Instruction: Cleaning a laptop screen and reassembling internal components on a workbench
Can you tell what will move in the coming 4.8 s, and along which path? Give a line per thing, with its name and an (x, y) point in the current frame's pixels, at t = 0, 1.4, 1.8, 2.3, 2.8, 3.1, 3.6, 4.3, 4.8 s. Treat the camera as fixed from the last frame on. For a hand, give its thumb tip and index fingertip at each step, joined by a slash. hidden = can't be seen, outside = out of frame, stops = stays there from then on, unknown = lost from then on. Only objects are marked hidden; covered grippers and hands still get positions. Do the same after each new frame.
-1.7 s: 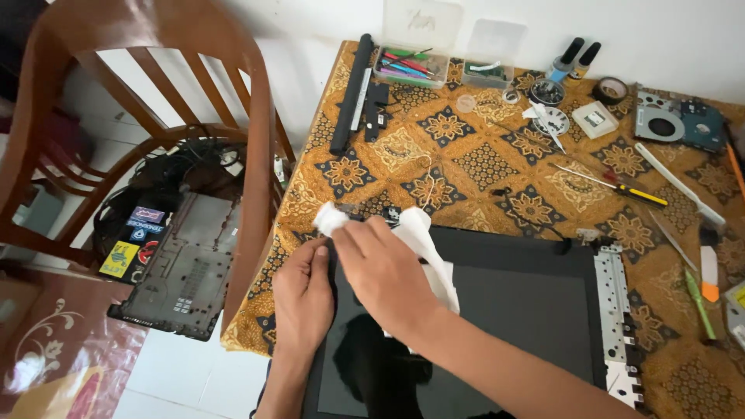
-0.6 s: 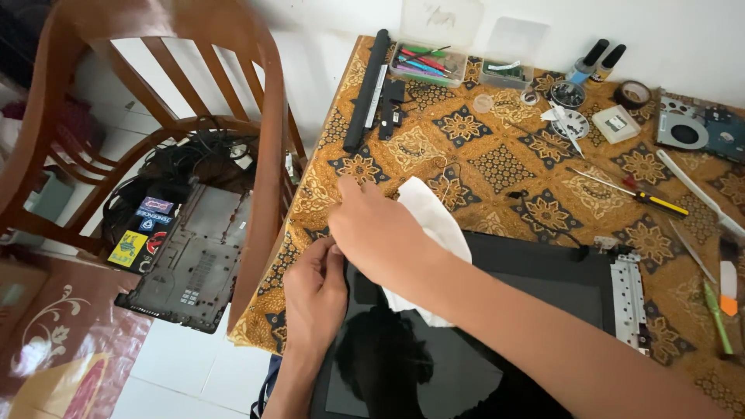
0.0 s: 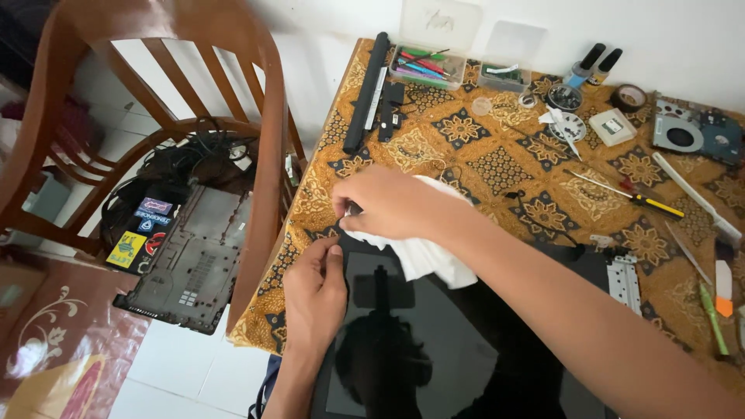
white tissue: (425, 247) (431, 259) (425, 264) (414, 265) (504, 232) (464, 229) (465, 234) (581, 248) (592, 269)
black laptop screen panel: (463, 338) (449, 333) (462, 335) (462, 337) (461, 324) (463, 337) (461, 337) (469, 333) (466, 333)
left hand: (334, 248)/(344, 242) (332, 254)/(347, 229) (332, 251)/(339, 232) (334, 252)/(327, 242) (332, 250)/(325, 247) (332, 253)/(328, 243) (330, 250)/(327, 245) (330, 250)/(323, 245) (335, 241)/(339, 238)
right hand: (348, 227)/(348, 220) (358, 227)/(367, 227) (352, 234)/(367, 229) (342, 235)/(337, 226) (420, 248)/(417, 243) (382, 245)/(378, 230) (400, 244)/(380, 229) (526, 264)/(522, 239) (494, 277)/(482, 242)

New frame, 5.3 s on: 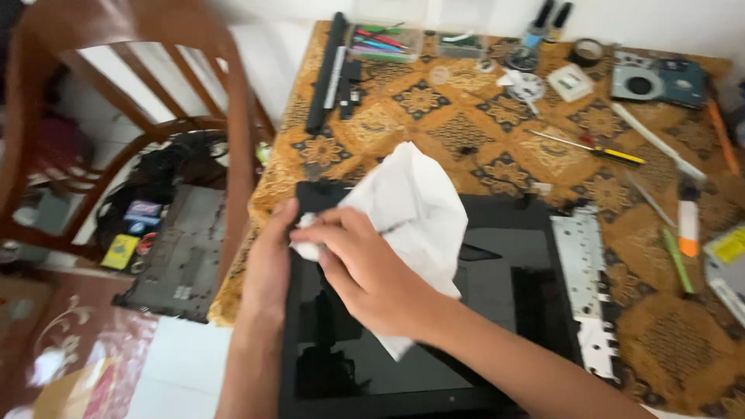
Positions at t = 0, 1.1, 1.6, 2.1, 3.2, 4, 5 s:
white tissue: (407, 227) (346, 278) (348, 269) (333, 274) (430, 293) (551, 226) (534, 237)
black laptop screen panel: (436, 303) (439, 283) (438, 282) (437, 278) (427, 280) (435, 276) (433, 274)
left hand: (295, 208)/(302, 206) (312, 187)/(323, 185) (311, 186)/(319, 185) (313, 187)/(324, 175) (307, 194)/(311, 188) (327, 206)/(330, 186) (329, 208)/(335, 188)
right hand: (327, 257)/(293, 238) (288, 361)/(283, 359) (292, 357)/(287, 355) (285, 341)/(279, 342) (397, 377)/(394, 374) (486, 249)/(482, 227) (470, 269)/(467, 250)

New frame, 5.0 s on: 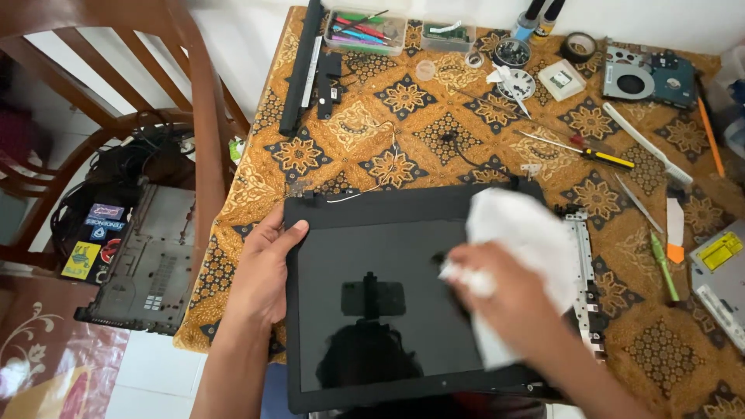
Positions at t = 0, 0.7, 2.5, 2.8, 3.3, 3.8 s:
white tissue: (524, 250) (413, 256) outside outside hidden hidden
black laptop screen panel: (419, 291) (461, 298) (410, 280) (384, 279) (402, 282) (426, 285)
left hand: (306, 223)/(312, 199) (311, 225)/(318, 205) (307, 215)/(296, 206) (267, 232)/(262, 212) (291, 227)/(287, 206) (304, 216)/(291, 204)
right hand: (458, 284)/(454, 263) (339, 306)/(323, 290) outside outside outside outside

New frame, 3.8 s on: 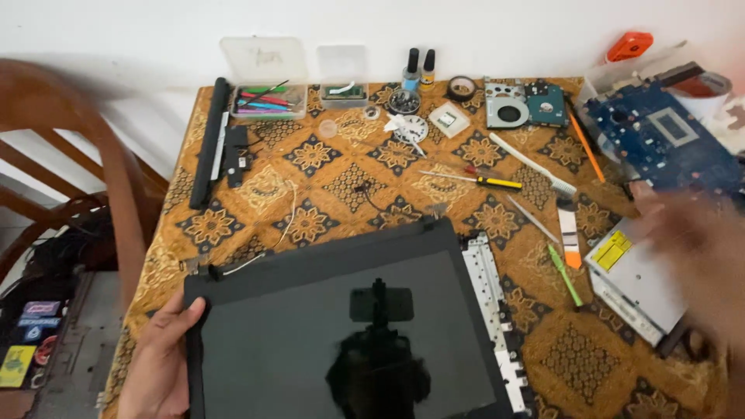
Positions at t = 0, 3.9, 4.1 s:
black laptop screen panel: (340, 338) (72, 364) (218, 340)
laptop top case with silver keyboard plate: (494, 320) (466, 340) (574, 328)
left hand: (197, 296)/(194, 282) outside (33, 335)/(74, 310)
right hand: (641, 234)/(624, 219) (449, 201)/(447, 172) (557, 175)/(571, 138)

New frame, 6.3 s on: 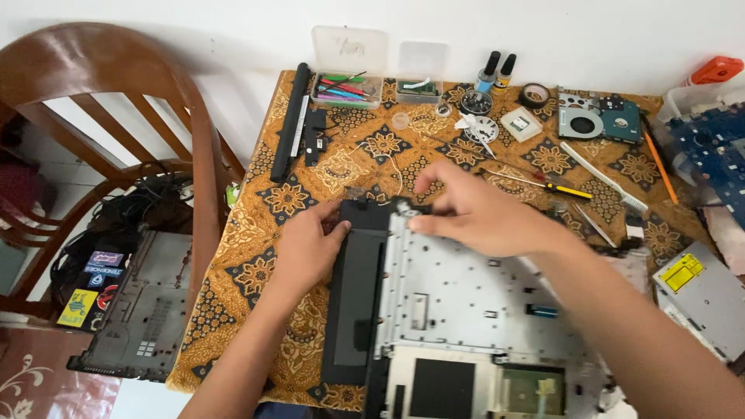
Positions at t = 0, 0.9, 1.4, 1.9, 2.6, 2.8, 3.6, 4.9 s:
black laptop screen panel: (355, 291) (456, 221) stops
laptop top case with silver keyboard plate: (489, 320) (450, 312) (453, 313) (456, 324) (463, 332) (453, 333) (463, 333) (469, 309)
left hand: (347, 226)/(341, 207) (348, 239)/(350, 236) (339, 247)/(344, 243) (347, 244)/(336, 249) (326, 262)/(319, 269) (308, 268)/(304, 266) (318, 267)/(320, 258) (348, 241)/(349, 227)
right hand: (421, 224)/(418, 198) (367, 231)/(376, 210) (444, 227)/(453, 204) (581, 265)/(582, 266) (589, 251)/(582, 268) (589, 257)/(586, 277) (589, 253)/(610, 282) (567, 235)/(574, 242)

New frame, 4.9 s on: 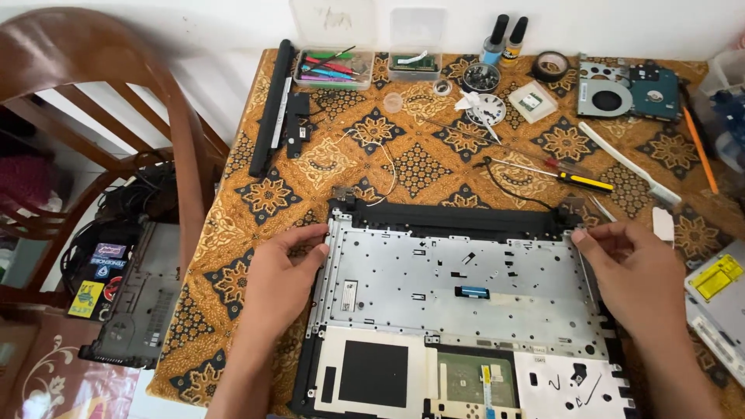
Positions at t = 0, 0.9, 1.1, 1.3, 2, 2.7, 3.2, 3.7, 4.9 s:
laptop top case with silver keyboard plate: (460, 320) (455, 307) (456, 309) (457, 306) (452, 304) (456, 285) (461, 276) (461, 275) (450, 278)
left hand: (324, 246)/(328, 229) (338, 247)/(327, 218) (343, 249)/(326, 218) (347, 249)/(328, 218) (342, 215)/(323, 199) (378, 234)/(380, 220) (414, 301)/(412, 244) (418, 300)/(415, 243) (554, 290)/(562, 253)
right hand: (578, 234)/(587, 242) (576, 226)/(585, 233) (576, 225)/(585, 233) (575, 226)/(584, 232) (584, 242)/(594, 233) (577, 229)/(577, 215) (575, 241)/(578, 217) (573, 248)/(576, 221) (579, 224)/(567, 192)

